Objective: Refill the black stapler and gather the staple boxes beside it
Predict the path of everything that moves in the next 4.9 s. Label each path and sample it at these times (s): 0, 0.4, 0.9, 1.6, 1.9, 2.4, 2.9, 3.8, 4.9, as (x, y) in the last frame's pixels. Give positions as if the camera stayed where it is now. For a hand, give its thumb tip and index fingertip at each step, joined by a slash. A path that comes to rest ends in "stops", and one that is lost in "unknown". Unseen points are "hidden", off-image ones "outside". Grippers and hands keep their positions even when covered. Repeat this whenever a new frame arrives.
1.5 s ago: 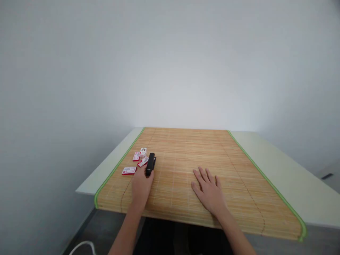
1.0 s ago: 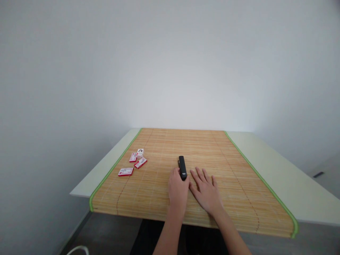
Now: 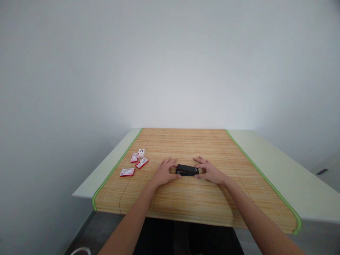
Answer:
black stapler: (187, 170) (185, 169) (188, 170) (195, 170) (196, 168) stops
red and white staple box: (142, 163) (142, 163) (142, 163) (142, 163) (142, 163) (142, 163) (142, 163) (176, 178) (190, 186)
left hand: (181, 178)/(180, 169) (181, 177)/(179, 171) (181, 178)/(179, 171) (181, 176)/(179, 170) (182, 173)/(180, 166) (181, 173)/(179, 165) (181, 172)/(179, 165) (175, 183)/(175, 174) (186, 193)/(184, 182)
right hand: (196, 177)/(194, 171) (183, 176)/(181, 164) (186, 167)/(188, 164) (218, 171)/(216, 167) (217, 169)/(214, 164) (220, 170)/(220, 157) (213, 186)/(211, 182) (213, 187)/(211, 182) (206, 196)/(200, 183)

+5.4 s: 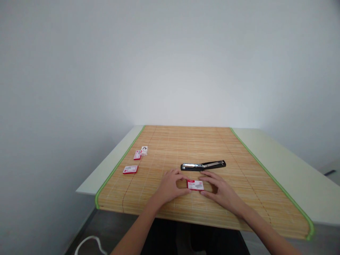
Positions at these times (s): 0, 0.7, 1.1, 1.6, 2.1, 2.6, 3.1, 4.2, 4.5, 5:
black stapler: (201, 166) (201, 166) (201, 166) (201, 166) (201, 166) (201, 166) (201, 166) (201, 166) (196, 166) (192, 168)
red and white staple box: (195, 185) (193, 185) (193, 185) (193, 187) (192, 187) (192, 185) (192, 185) (203, 184) stops
silver strip of staples: hidden (184, 184) (184, 184) (184, 183) (185, 183) (195, 178) (199, 184) (193, 164) (189, 163) (188, 166)
left hand: (192, 193)/(189, 181) (180, 190)/(179, 181) (179, 190)/(178, 181) (179, 190)/(178, 181) (179, 191)/(177, 181) (180, 191)/(178, 181) (180, 190)/(177, 182) (186, 174)/(184, 171) (187, 170)/(184, 163) (187, 173)/(185, 166)
right hand: (204, 192)/(201, 179) (203, 191)/(200, 181) (206, 186)/(202, 178) (186, 185)/(182, 185) (187, 186)/(183, 187) (195, 180)/(194, 181) (199, 188)/(200, 186) (195, 166)/(196, 166) (191, 165)/(193, 164) (189, 168)/(191, 167)

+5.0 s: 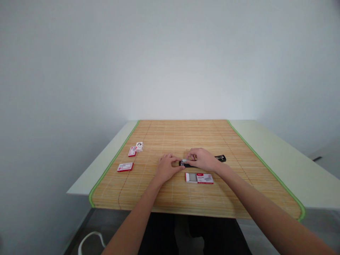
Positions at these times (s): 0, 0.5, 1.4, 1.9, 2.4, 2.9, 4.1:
black stapler: (189, 164) (189, 165) (190, 164) (200, 163) (198, 162) (188, 161) (193, 162)
left hand: (184, 167)/(182, 161) (185, 167)/(182, 161) (185, 167)/(182, 162) (185, 167)/(181, 162) (185, 167)/(182, 161) (185, 167)/(182, 161) (188, 183)/(187, 175)
right hand: (186, 162)/(188, 162) (186, 163)/(188, 162) (191, 164)/(191, 165) (225, 163)/(218, 152) (209, 157)/(206, 151) (187, 164)/(184, 161) (205, 184)/(202, 176)

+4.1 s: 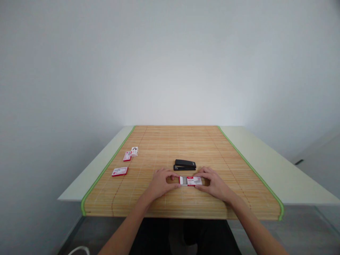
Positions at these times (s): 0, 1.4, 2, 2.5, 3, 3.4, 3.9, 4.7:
black stapler: (185, 165) (192, 164) (195, 170) (191, 171) stops
red and white staple box: (192, 181) (184, 180) (177, 175) (178, 175) (182, 177) (181, 177) (182, 183) (182, 183)
red and white staple box: (120, 171) (120, 171) (120, 171) (120, 171) (120, 171) (120, 171) (120, 171) (164, 172)
left hand: (181, 185)/(180, 178) (178, 185)/(178, 179) (180, 185)/(174, 180) (180, 184)/(180, 169) (185, 187)/(183, 170) (185, 188)/(184, 170) (178, 182)/(175, 164) (163, 180)/(162, 165)
right hand: (196, 185)/(194, 178) (194, 171)/(193, 163) (194, 179)/(199, 161) (193, 184)/(196, 168) (192, 186)/(193, 170) (191, 186)/(192, 171) (197, 192)/(199, 167) (195, 192)/(197, 168)

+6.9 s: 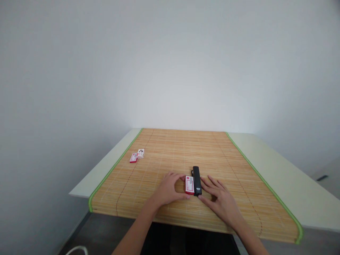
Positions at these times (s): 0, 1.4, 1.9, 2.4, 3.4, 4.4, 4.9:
red and white staple box: (190, 184) (191, 191) stops
red and white staple box: (134, 157) (134, 158) (149, 169) (189, 183) stops
left hand: (190, 200)/(187, 178) (138, 163)/(134, 152) (152, 174)/(149, 162) (194, 196)/(191, 173) (191, 202)/(187, 181) (190, 198)/(187, 179) (172, 175)/(169, 163)

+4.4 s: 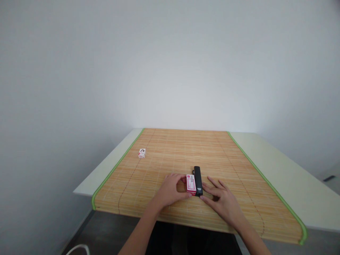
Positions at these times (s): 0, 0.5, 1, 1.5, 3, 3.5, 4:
small white box with black picture: (142, 153) (142, 153) (144, 155) (172, 166) (190, 170) stops
left hand: (192, 197)/(189, 178) (174, 174)/(171, 163) (148, 158)/(148, 151) (173, 164)/(172, 161) (186, 176)/(186, 169) (190, 175)/(190, 168) (190, 176)/(193, 170)
right hand: (203, 198)/(200, 186) (203, 198)/(200, 186) (203, 198)/(201, 186) (203, 198)/(200, 186) (198, 199)/(200, 175) (190, 195)/(197, 173) (192, 197)/(199, 175)

